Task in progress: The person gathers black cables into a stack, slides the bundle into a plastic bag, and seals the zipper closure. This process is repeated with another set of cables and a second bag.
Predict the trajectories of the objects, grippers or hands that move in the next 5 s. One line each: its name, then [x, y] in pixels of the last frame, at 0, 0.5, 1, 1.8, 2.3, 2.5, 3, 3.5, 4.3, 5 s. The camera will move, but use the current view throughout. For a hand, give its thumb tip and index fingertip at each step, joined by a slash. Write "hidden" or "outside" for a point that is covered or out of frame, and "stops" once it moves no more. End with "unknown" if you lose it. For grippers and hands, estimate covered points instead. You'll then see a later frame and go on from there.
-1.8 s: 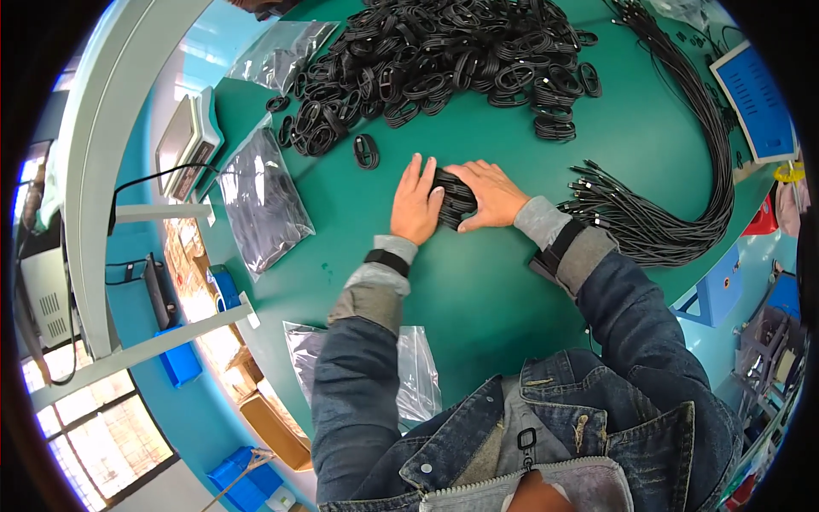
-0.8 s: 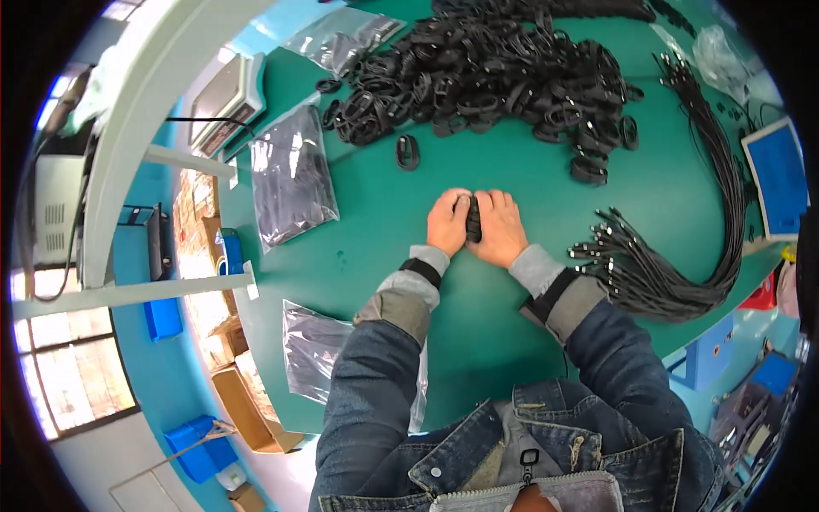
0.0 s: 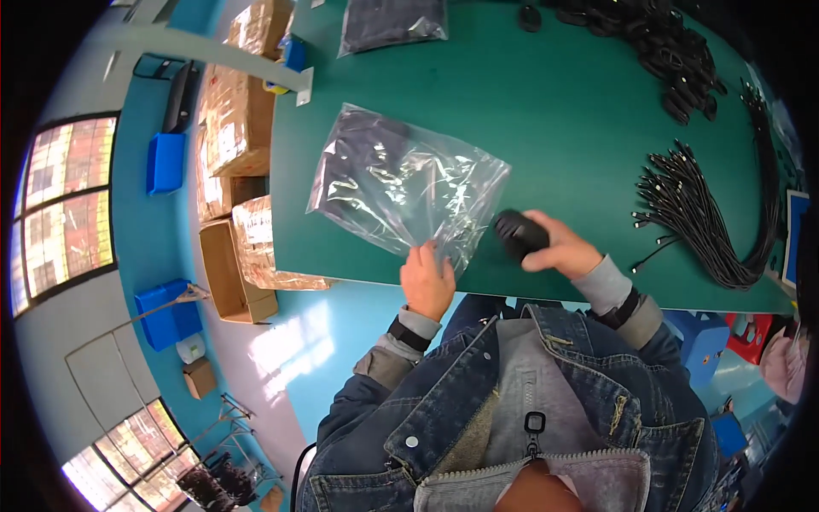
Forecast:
clear plastic zip bag: [407, 186] [403, 179] [403, 183] [406, 186] [401, 190] [400, 189] [408, 183] [397, 191] [356, 182] [356, 182]
stack of coiled black cables: [521, 234] [402, 205] [376, 196] [368, 199] [366, 198] [361, 200] [366, 190] [359, 192] hidden hidden
left hand: [450, 261]/[435, 243] [468, 249]/[464, 240] [462, 272]/[451, 266] [462, 282]/[460, 286] [462, 282]/[463, 285] [460, 281]/[461, 283] [464, 284]/[464, 291] [445, 283]/[450, 292] [594, 121]/[581, 131] [604, 120]/[604, 95]
right hand: [531, 251]/[518, 220] [409, 225]/[402, 184] [383, 224]/[378, 172] [390, 199]/[389, 179] [387, 200]/[389, 189] [384, 211]/[383, 200] [379, 230]/[375, 210] [371, 234]/[364, 219] [667, 126]/[674, 92] [637, 121]/[636, 115]

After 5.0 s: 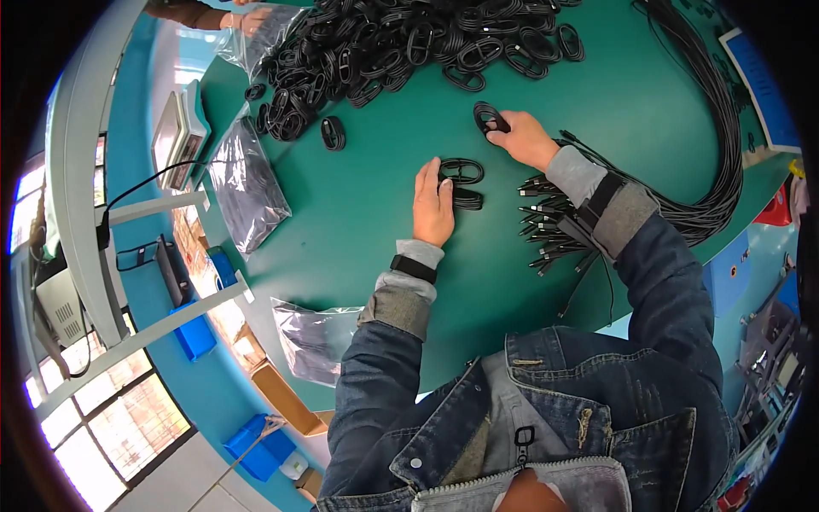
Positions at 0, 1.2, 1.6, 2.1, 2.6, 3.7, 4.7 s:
stack of coiled black cables: [466, 195] [411, 176] [427, 180] [431, 179] [425, 172] [447, 190] [461, 200]
coiled black cable: [461, 170] [461, 170] [461, 170] [461, 170] [461, 170] [488, 186] hidden
left hand: [451, 184]/[436, 157] [405, 182]/[409, 178] [406, 184]/[410, 179] [412, 187]/[415, 182] [413, 187]/[414, 178] [417, 172]/[422, 169] [437, 185]/[442, 175]
right hand: [489, 147]/[489, 134] [414, 173]/[404, 161] [417, 154]/[408, 137] [427, 161]/[424, 160] [443, 171]/[429, 156] [500, 185]/[492, 156] [467, 124]/[475, 102]

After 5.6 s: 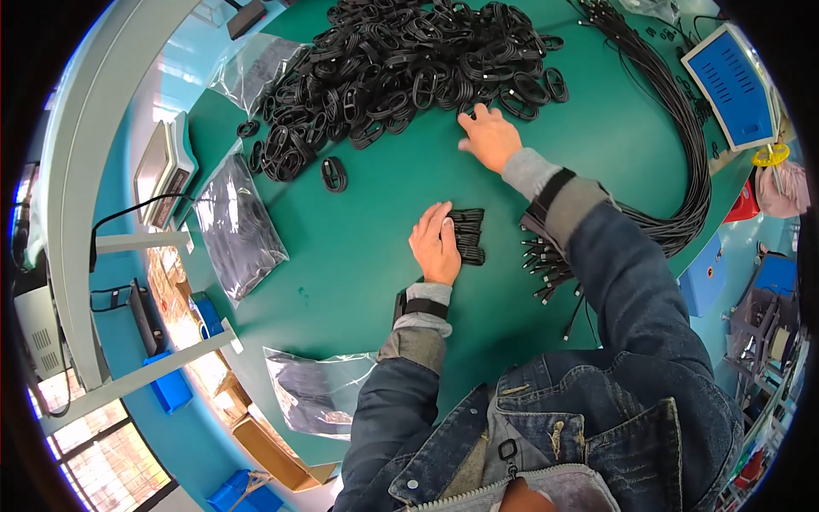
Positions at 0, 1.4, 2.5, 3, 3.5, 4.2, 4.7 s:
clear plastic zip bag: [317, 392] [317, 392] [317, 392] [317, 392] [317, 392] [317, 392] [341, 394]
stack of coiled black cables: [467, 236] [466, 237] [461, 228] [465, 235] [466, 235] [460, 264] [450, 266]
coiled black cable: hidden [455, 153] [459, 199] hidden hidden hidden hidden
left hand: [443, 221]/[445, 207] [447, 222]/[448, 208] [446, 221]/[431, 197] [445, 219]/[441, 198] [457, 223]/[454, 208] [453, 276]/[434, 261] [409, 415]/[386, 417]
right hand: [461, 143]/[467, 131] [468, 171]/[458, 140] [467, 204]/[452, 189] [473, 195]/[462, 182] [461, 262]/[462, 208] [471, 282]/[458, 238] [473, 287]/[456, 240]

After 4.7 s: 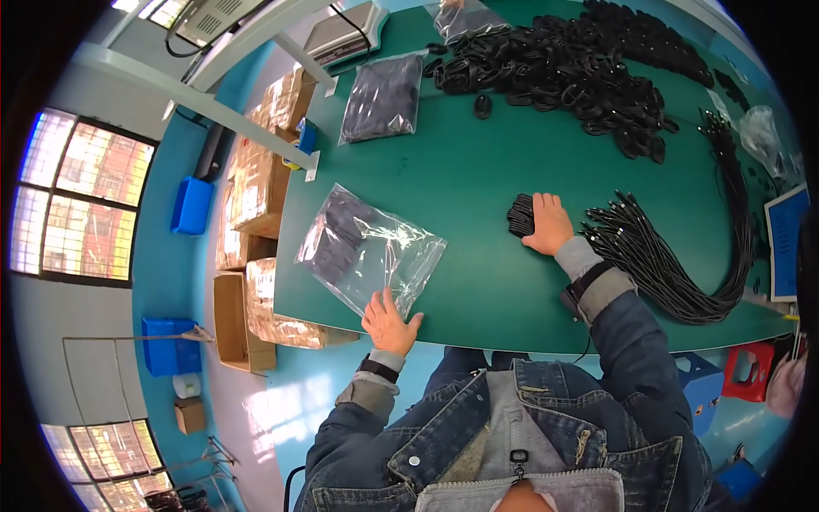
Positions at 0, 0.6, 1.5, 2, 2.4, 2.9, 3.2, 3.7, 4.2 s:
clear plastic zip bag: [371, 251] [366, 250] [378, 252] [384, 256] [386, 257] [386, 257] [388, 257] stops
stack of coiled black cables: [522, 215] [412, 293] [389, 240] [387, 242] [392, 248] [394, 244] [393, 242] [400, 237] [405, 236]
left hand: [407, 309]/[390, 293] [392, 298]/[387, 294] [397, 318]/[397, 324] [426, 323]/[431, 335] stops
right hand: [528, 242]/[538, 200] [423, 310]/[417, 273] [396, 262]/[404, 221] [394, 263]/[397, 222] [402, 268]/[409, 225] [401, 265]/[413, 233] [402, 263]/[406, 240] [404, 269]/[408, 256] [405, 268]/[411, 259]

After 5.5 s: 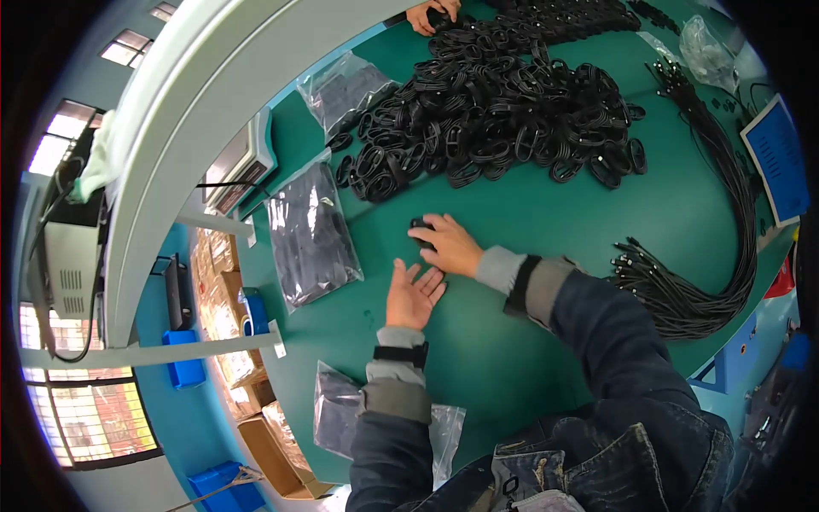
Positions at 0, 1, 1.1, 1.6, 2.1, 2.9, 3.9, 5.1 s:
stack of coiled black cables: hidden [442, 248] [442, 249] [440, 252] [441, 258] [446, 265] [470, 310] [492, 413]
left hand: [402, 261]/[424, 264] [419, 229]/[432, 224] [418, 232]/[430, 226] [418, 241]/[423, 226] [415, 244]/[428, 233] [417, 265]/[437, 238] [455, 317]/[440, 296] [447, 469]/[420, 460]
right hand: [425, 251]/[415, 229] [492, 162]/[487, 145] [496, 174]/[486, 156] [461, 251]/[451, 227] [470, 203]/[455, 192] [524, 154]/[529, 126] [487, 342]/[476, 279] [498, 425]/[495, 385]

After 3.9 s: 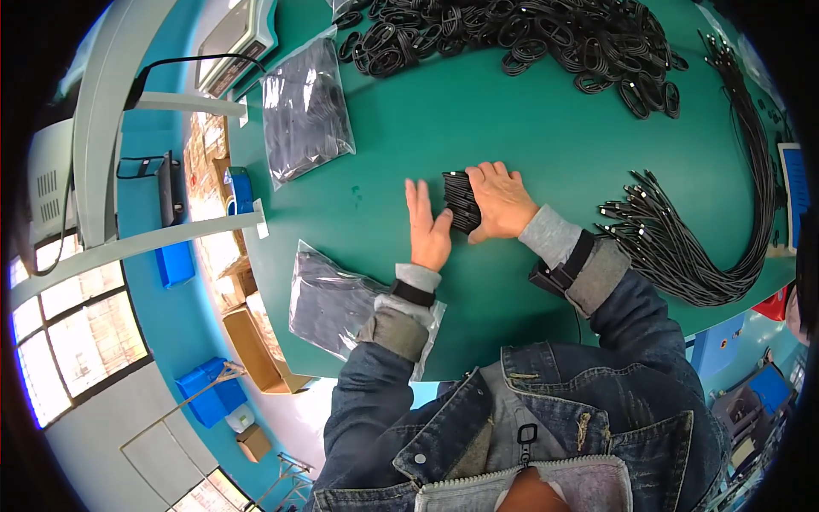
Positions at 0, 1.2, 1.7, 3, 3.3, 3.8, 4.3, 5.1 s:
clear plastic zip bag: [348, 307] [357, 316] [344, 331] [351, 312] [353, 314] [349, 316] [326, 295] [326, 295]
stack of coiled black cables: [462, 201] [471, 317] [368, 349] [357, 328] [350, 335] hidden hidden hidden
coiled black cable: hidden hidden hidden hidden hidden hidden [613, 104] [524, 153]
coiled black cable: hidden hidden hidden hidden hidden hidden [633, 96] [543, 101]
left hand: [445, 205]/[431, 182] [417, 373]/[391, 360] [403, 381]/[398, 382] [411, 371]/[408, 373] [408, 372]/[405, 373] [405, 358]/[393, 360] [534, 158]/[540, 171] [505, 115]/[520, 132]
right hand: [475, 238]/[473, 170] [475, 332]/[478, 287] [379, 360]/[366, 326] [382, 326]/[381, 317] [393, 330]/[381, 316] [471, 278]/[464, 272] [610, 111]/[621, 103] [594, 120]/[609, 101]

